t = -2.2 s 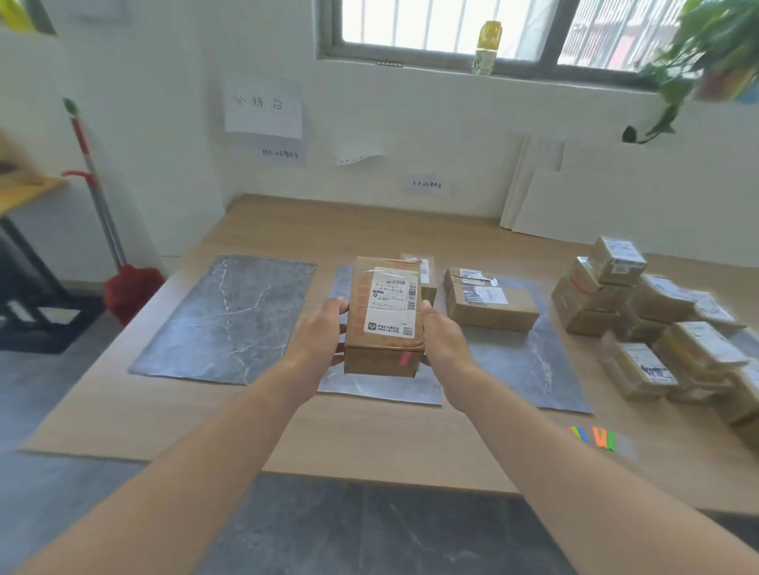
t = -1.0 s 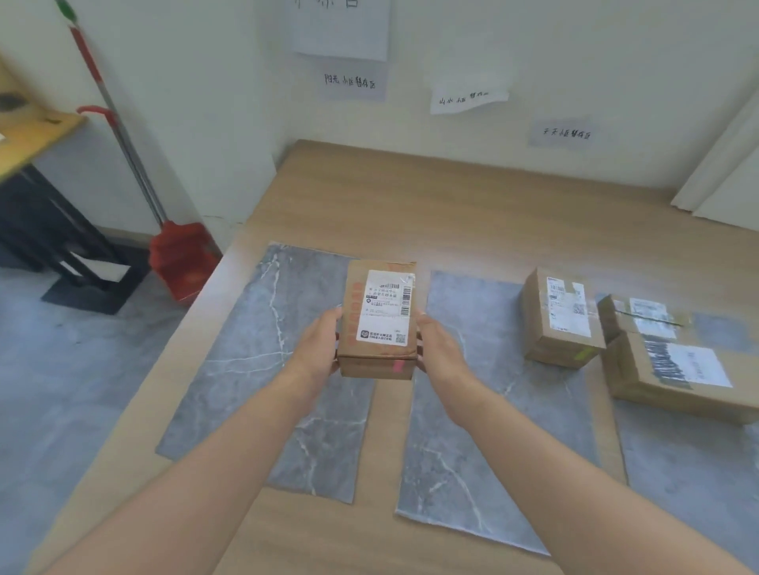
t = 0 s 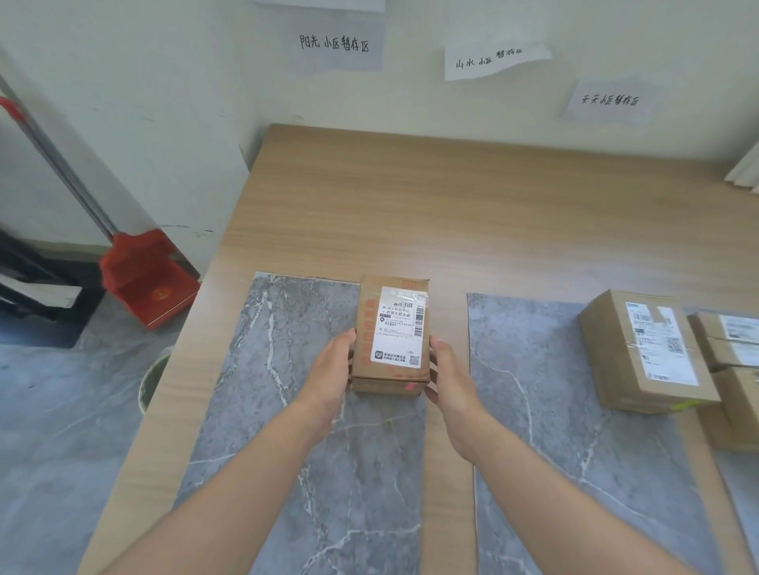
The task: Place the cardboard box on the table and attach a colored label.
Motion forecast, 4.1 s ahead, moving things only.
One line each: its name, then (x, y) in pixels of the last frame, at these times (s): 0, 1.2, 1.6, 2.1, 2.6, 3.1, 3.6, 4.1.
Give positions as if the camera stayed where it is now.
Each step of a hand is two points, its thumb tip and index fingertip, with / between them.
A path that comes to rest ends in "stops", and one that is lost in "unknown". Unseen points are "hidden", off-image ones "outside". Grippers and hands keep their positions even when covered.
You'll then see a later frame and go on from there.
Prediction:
left hand: (352, 335)/(375, 339) (649, 455)/(580, 365) unknown
right hand: (437, 346)/(414, 344) outside/(729, 397) unknown

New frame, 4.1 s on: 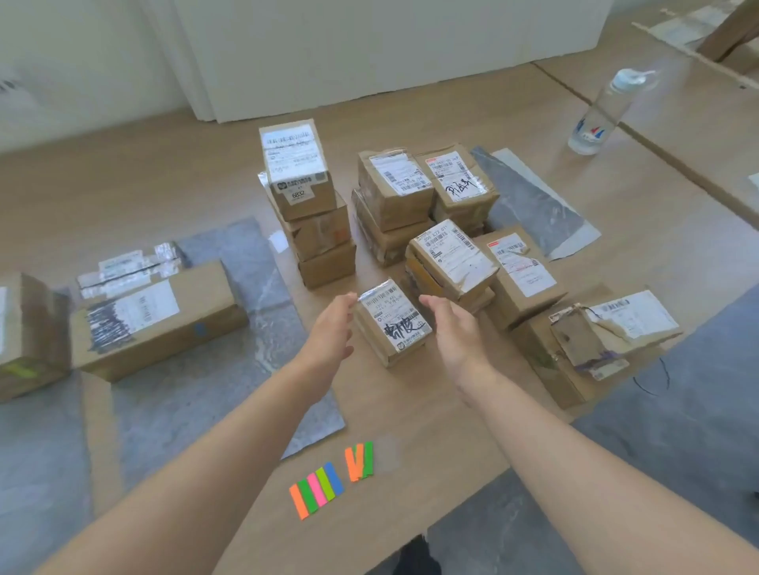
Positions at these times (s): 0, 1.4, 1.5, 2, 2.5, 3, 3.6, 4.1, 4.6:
small cardboard box with black handwriting on its label: (393, 321) (348, 309) (332, 314) (204, 406) outside outside outside outside outside
left hand: (354, 294)/(357, 298) (305, 288)/(340, 293) (283, 296)/(320, 302) (62, 445)/(132, 439) outside outside outside outside (124, 569)/(157, 536)
right hand: (435, 304)/(418, 306) (379, 289)/(358, 311) (363, 296)/(343, 316) (236, 395)/(211, 424) outside outside outside outside (279, 520)/(259, 528)

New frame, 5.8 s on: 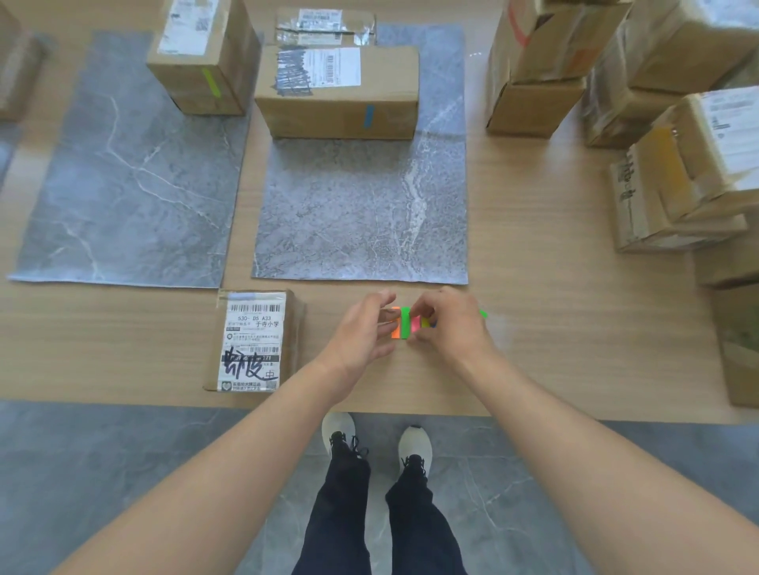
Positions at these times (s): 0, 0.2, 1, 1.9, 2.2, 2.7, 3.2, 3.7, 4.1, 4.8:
pink sticky tab: (415, 324) (415, 324) (415, 326) (427, 278) (417, 281) (363, 299) (257, 341) (223, 427) (256, 412) (259, 403)
left hand: (386, 294)/(401, 301) (386, 303)/(403, 308) (389, 350)/(404, 337) (407, 355)/(415, 327) (400, 286)/(399, 294) (362, 300)/(358, 304) (250, 337)/(246, 340) (225, 418)/(221, 429) (253, 402)/(255, 421) (209, 411)/(218, 418)
right hand: (411, 341)/(411, 320) (414, 335)/(411, 317) (414, 324)/(413, 319) (438, 286)/(436, 285) (427, 306)/(427, 299) (375, 323)/(377, 324) (303, 361)/(293, 353) (272, 394)/(253, 383) (269, 406)/(262, 389) (274, 389)/(268, 384)

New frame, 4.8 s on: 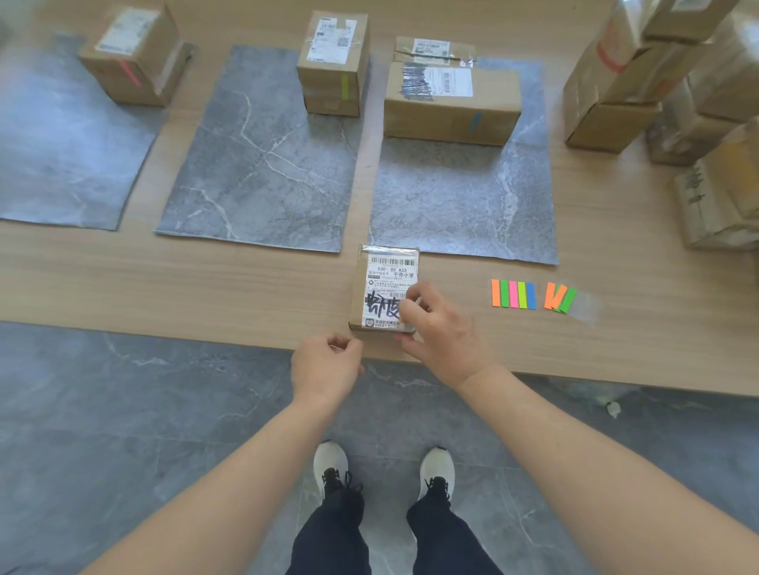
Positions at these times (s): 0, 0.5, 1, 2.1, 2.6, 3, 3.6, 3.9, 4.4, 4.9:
small cardboard box with black handwriting on its label: (387, 289) (387, 289) (381, 272) (93, 77) (78, 84) (91, 106) (94, 118) stops
pink sticky tab: (399, 339) (399, 335) (394, 319) (117, 122) (100, 118) (100, 139) (98, 146) (98, 146) (98, 146) hidden
left hand: (354, 343)/(360, 351) (338, 278)/(355, 286) (330, 249)/(361, 260) outside/(24, 42) outside/(35, 63) (32, 77)/(58, 86) (26, 57)/(44, 67) outside/(26, 7) outside outside
right hand: (403, 332)/(410, 321) (418, 283)/(435, 271) (413, 258)/(391, 269) (123, 42)/(113, 72) (100, 61)/(91, 84) (99, 88)/(92, 103) (100, 74)/(102, 86) (77, 27)/(78, 43) outside outside

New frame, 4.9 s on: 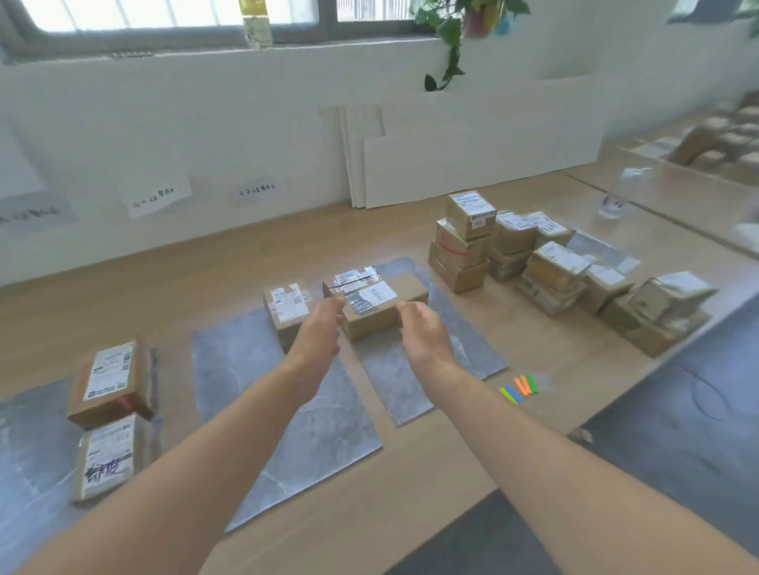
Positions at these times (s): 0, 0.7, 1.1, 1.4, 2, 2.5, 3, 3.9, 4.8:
small taped cardboard box with white barcode label: (557, 266) (557, 266) (557, 266) (557, 266) (557, 266) (560, 266) (552, 269) (540, 261) (475, 326)
left hand: (341, 300)/(352, 306) (572, 274)/(564, 283) (585, 259)/(583, 268) (597, 252)/(591, 262) (607, 240)/(608, 245) (568, 239)/(580, 240) (565, 248)/(578, 245) (553, 237)/(562, 238) (471, 312)/(485, 311)
right hand: (404, 304)/(397, 323) (641, 292)/(621, 305) (641, 273)/(630, 281) (654, 258)/(642, 263) (655, 238)/(651, 249) (607, 232)/(598, 247) (587, 241)/(584, 254) (574, 235)/(565, 250) (510, 297)/(494, 320)

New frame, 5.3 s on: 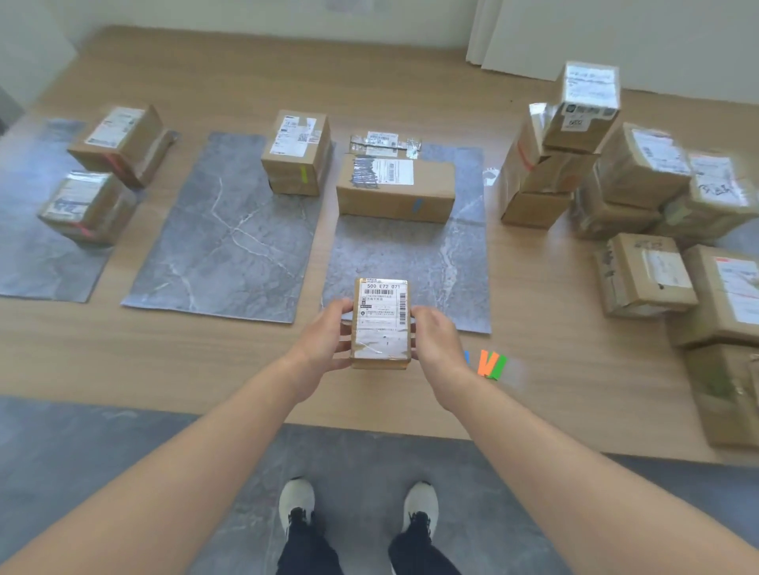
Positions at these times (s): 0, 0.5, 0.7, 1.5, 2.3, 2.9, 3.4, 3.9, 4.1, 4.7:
small taped cardboard box with white barcode label: (381, 322) (358, 354) stops
blue sticky tab: (467, 356) (467, 356) (467, 356) (467, 356) (467, 356) (467, 356) (467, 356) (467, 360) (467, 360) (486, 333)
left hand: (349, 301)/(372, 309) (327, 335)/(344, 341) (323, 326)/(335, 334) (438, 295)/(446, 299) (450, 356)/(459, 360) (446, 384)/(447, 384) (448, 383)/(441, 387) (448, 386)/(463, 368) (448, 389)/(469, 367) (461, 377)/(469, 362)
right hand: (415, 309)/(399, 323) (384, 344)/(374, 358) (391, 345)/(382, 355) (487, 348)/(480, 341) (471, 370)/(467, 357) (468, 370)/(467, 358) (467, 367)/(465, 355) (472, 372)/(476, 370) (472, 363)/(473, 363) (490, 332)/(491, 332)

